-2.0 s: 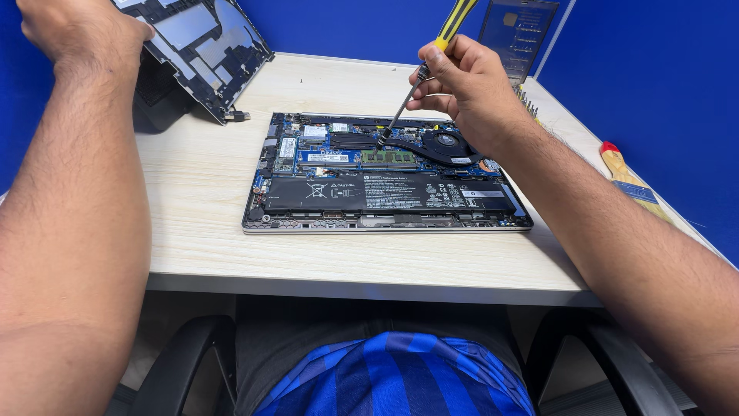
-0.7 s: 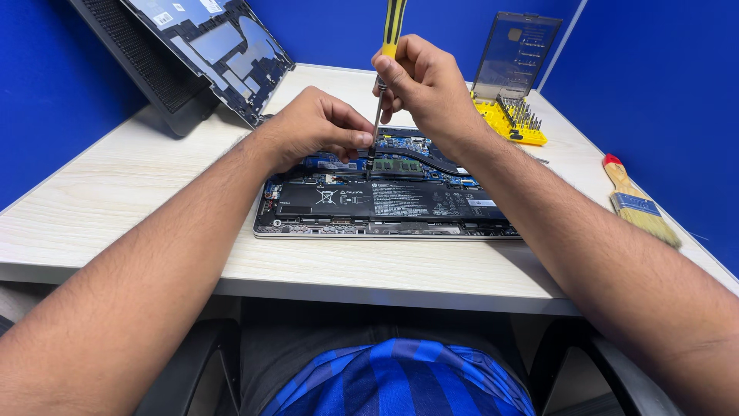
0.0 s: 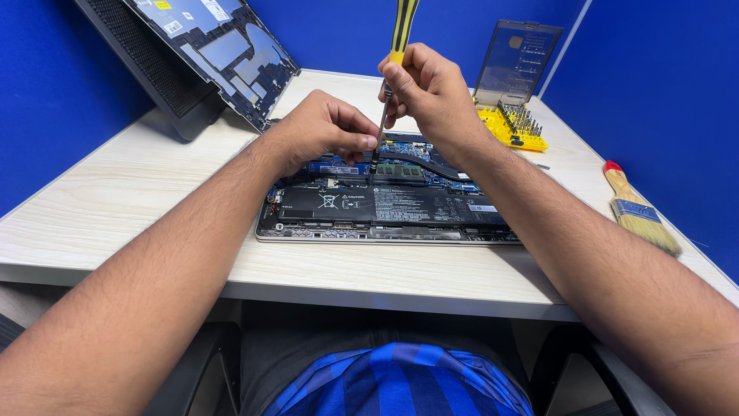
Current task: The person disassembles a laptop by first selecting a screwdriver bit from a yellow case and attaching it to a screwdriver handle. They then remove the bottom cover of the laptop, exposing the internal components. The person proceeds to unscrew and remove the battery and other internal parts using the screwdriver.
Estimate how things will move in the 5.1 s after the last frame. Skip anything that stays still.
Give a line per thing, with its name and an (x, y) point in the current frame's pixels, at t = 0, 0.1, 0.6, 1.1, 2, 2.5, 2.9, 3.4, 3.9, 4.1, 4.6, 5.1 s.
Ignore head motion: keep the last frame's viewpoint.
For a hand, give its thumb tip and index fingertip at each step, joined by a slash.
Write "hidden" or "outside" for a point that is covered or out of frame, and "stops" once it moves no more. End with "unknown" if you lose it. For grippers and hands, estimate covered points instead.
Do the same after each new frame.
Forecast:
yellow and black screwdriver: (393, 69) (393, 69) (392, 71) (384, 68) (321, 43) (311, 44) (309, 41) (302, 36) (298, 32) (291, 28) stops
small metal screwdriver bit: (371, 180) (371, 180) (370, 181) (370, 178) (369, 122) (368, 116) (367, 114) hidden hidden hidden hidden hidden
left hand: (374, 142)/(378, 137) (375, 141)/(378, 137) (375, 141)/(378, 136) (380, 135)/(380, 133) (349, 74)/(351, 83) (343, 70)/(342, 79) (338, 69)/(341, 75) (328, 70)/(331, 72) (324, 69)/(327, 67) stops
right hand: (388, 65)/(383, 75) (387, 66)/(383, 74) (389, 68)/(380, 75) (392, 65)/(365, 59) (372, 126)/(369, 136) (371, 119)/(368, 132) (365, 113)/(363, 133) (476, 154)/(490, 150) (522, 160)/(536, 154) (531, 175)/(545, 166) (539, 180)/(548, 170) (536, 180)/(546, 171)

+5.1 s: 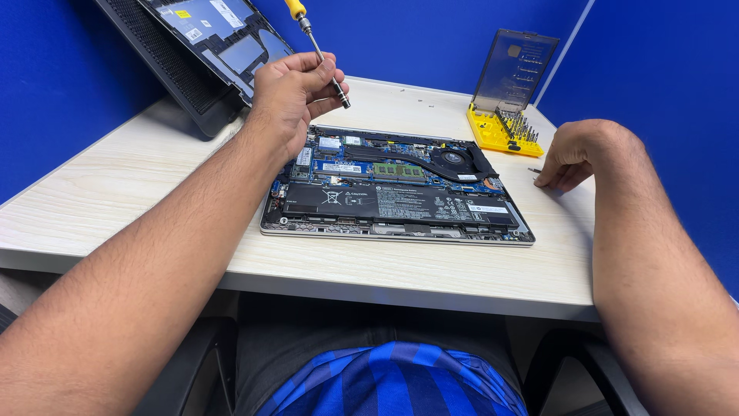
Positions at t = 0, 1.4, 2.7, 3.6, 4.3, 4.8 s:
yellow and black screwdriver: (304, 23) (314, 59) (316, 50) (323, 52) (336, 61) (386, 73)
small metal screwdriver bit: (542, 186) (395, 109) (390, 122) (394, 127) (398, 144) (379, 178)
left hand: (330, 62)/(335, 63) (352, 77)/(353, 75) (355, 82)/(358, 77) (359, 85)/(363, 83) (370, 97)/(373, 96) (385, 125)/(393, 123)
right hand: (541, 185)/(551, 176) (399, 110)/(407, 112) (490, 164)/(481, 149) (481, 163)/(474, 150) (477, 162)/(475, 153) (388, 48)/outside

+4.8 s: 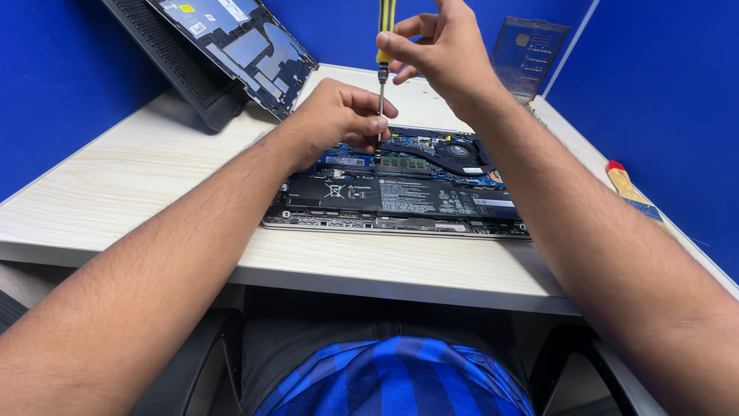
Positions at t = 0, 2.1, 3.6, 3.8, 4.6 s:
yellow and black screwdriver: (383, 64) (384, 73) (395, 64) (410, 64) (468, 65)
small metal screwdriver bit: (378, 169) (375, 176) (374, 171) (386, 168) (431, 154)
left hand: (384, 117)/(391, 114) (386, 90)/(393, 83) (379, 143)/(381, 134) (370, 151)/(375, 141) (362, 142)/(361, 140)
right hand: (385, 38)/outside outside (392, 29)/(394, 22) unknown

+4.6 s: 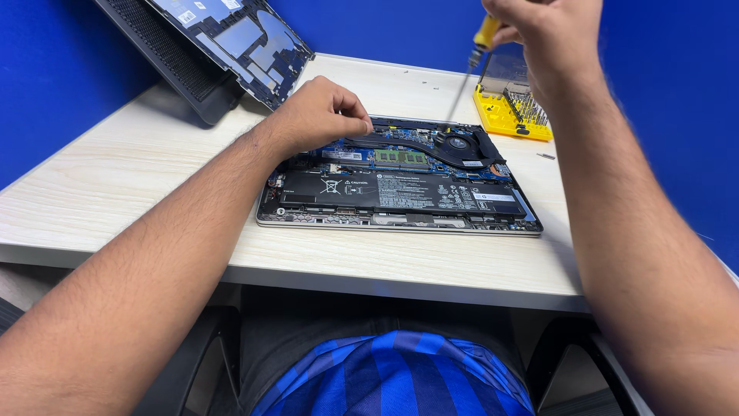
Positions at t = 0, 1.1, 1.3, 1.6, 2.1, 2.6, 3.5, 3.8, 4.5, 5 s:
yellow and black screwdriver: (478, 52) (543, 73) (545, 72) (548, 71) (549, 59) (563, 75) (564, 79) (556, 86) (532, 82) (528, 81)
small metal screwdriver bit: (438, 146) (502, 168) (503, 167) (503, 169) (505, 168) (502, 178) (502, 182) (501, 184) (497, 182) (492, 182)
left hand: (366, 133)/(365, 131) (366, 140)/(361, 137) (365, 140)/(360, 136) (364, 140)/(359, 137) (362, 141)/(362, 136) (360, 137)/(358, 135) (358, 138)/(354, 138) (407, 148)/(405, 141) (526, 97)/(540, 100) (531, 86)/(534, 90)
right hand: (493, 2)/outside (553, 25)/outside (555, 26)/outside (558, 27)/outside (547, 30)/outside (569, 49)/outside (571, 50)/outside outside (545, 7)/outside (553, 6)/outside

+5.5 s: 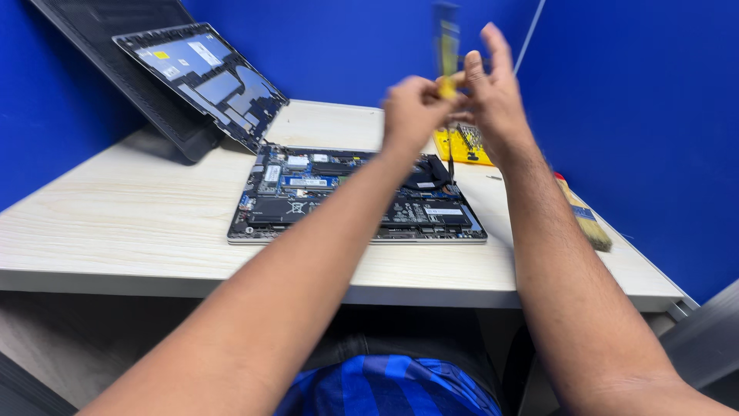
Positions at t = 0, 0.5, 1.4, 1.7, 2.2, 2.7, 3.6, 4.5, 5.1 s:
yellow and black screwdriver: (447, 90) (337, 88) (331, 93) (337, 94) (340, 96) (331, 100) (391, 84) (475, 98) (472, 103)
small metal screwdriver bit: (425, 162) (398, 137) (469, 181) (464, 184) stops
small metal screwdriver bit: (494, 178) hidden hidden (497, 175) (460, 157) (397, 126) (397, 182) (446, 204) (446, 205)
left hand: (458, 95)/(441, 93) (347, 82)/(348, 91) (355, 106)/(347, 101) (362, 107)/(356, 102) (366, 108)/(359, 104) (361, 104)/(349, 102) (403, 115)/(400, 105) (457, 160)/(464, 143) (454, 164)/(459, 149)
right hand: (472, 56)/(477, 38) (403, 136)/(402, 148) (479, 177)/(494, 175) (503, 174)/(512, 171) (478, 161)/(481, 158) (410, 123)/(413, 121) (428, 95)/(423, 99) (474, 83)/outside (471, 93)/(509, 4)

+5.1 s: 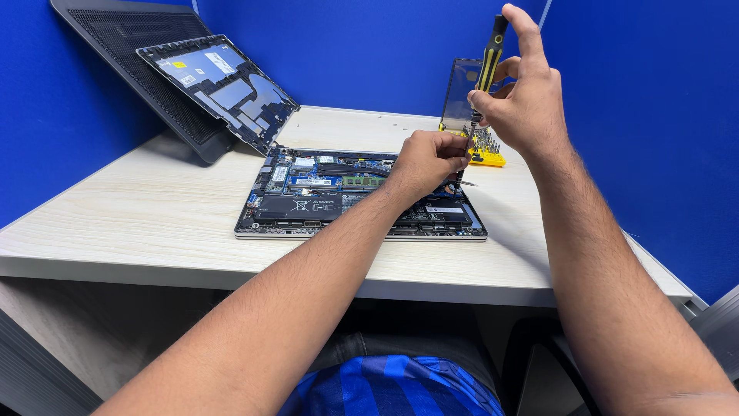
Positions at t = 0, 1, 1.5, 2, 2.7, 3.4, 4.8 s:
yellow and black screwdriver: (479, 102) (487, 105) (484, 108) (490, 102) (489, 104) (501, 89) (485, 109)
small metal screwdriver bit: (454, 196) (464, 189) (463, 189) (465, 186) hidden hidden (440, 151)
left hand: (463, 160)/(468, 146) (481, 109)/(496, 108) (495, 121)/(481, 110) (488, 134)/(492, 140) (475, 179)/(471, 165) (475, 171)/(478, 155) (262, 162)/(268, 150)
right hand: (478, 92)/(511, 7) (490, 42)/(507, 30) (489, 35)/(505, 32) (504, 25)/(513, 17) (498, 25)/(493, 30) (524, 15)/(521, 20) (517, 66)/(516, 68)

